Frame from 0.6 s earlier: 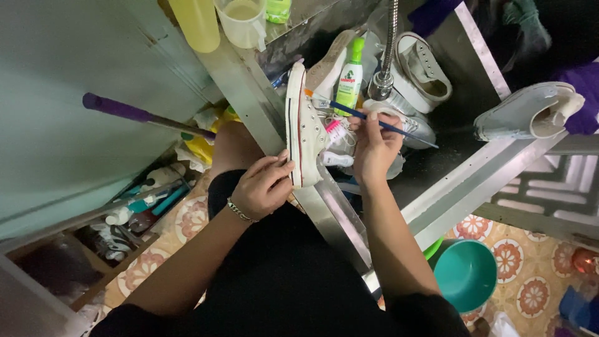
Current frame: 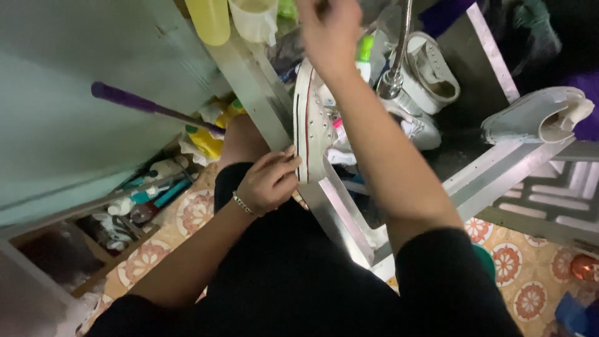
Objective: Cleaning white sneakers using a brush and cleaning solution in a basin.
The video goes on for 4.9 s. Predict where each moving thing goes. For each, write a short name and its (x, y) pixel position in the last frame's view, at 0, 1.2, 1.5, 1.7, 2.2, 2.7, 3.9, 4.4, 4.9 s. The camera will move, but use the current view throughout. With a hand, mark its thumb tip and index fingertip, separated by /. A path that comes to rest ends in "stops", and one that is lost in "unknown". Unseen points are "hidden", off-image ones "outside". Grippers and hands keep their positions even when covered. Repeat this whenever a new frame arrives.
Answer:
white canvas sneaker with red sole stripe: (312, 124) (327, 131) (325, 132) (319, 131) (313, 126) (310, 128) (294, 129) (281, 121) (287, 119)
blue paintbrush with orange bristles: (323, 9) (424, 167) (427, 172) (416, 174) (397, 170) (401, 192) outside outside (397, 138)
left hand: (299, 176)/(294, 175) (329, 153)/(296, 141) (328, 155)/(292, 142) (325, 152)/(290, 139) (311, 145)/(270, 139) (309, 152)/(265, 147) (294, 156)/(267, 161) (287, 145)/(250, 145) (295, 135)/(254, 146)
right hand: outside/(308, 3) (433, 158)/(442, 166) (435, 165)/(445, 173) (420, 165)/(431, 173) (402, 164)/(411, 169) (395, 181)/(405, 189) outside outside (408, 131)/(416, 139)

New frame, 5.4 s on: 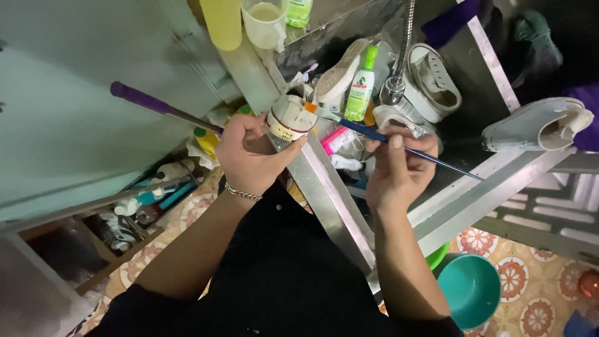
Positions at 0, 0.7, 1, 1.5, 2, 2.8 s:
white canvas sneaker with red sole stripe: (292, 115) (302, 115) (321, 122) (391, 150) (425, 145) (488, 72)
blue paintbrush with orange bristles: (391, 142) (398, 159) (426, 191) hidden hidden hidden
left hand: (302, 131)/(262, 143) (302, 135)/(265, 146) (322, 136)/(288, 140) (385, 168)/(351, 163) (406, 156)/(368, 157) (324, 125)/(312, 125)
right hand: (402, 136)/(412, 143) (402, 150)/(410, 159) (419, 181)/(426, 187) (370, 200)/(378, 171) (436, 176)/(412, 149) (452, 85)/(475, 77)

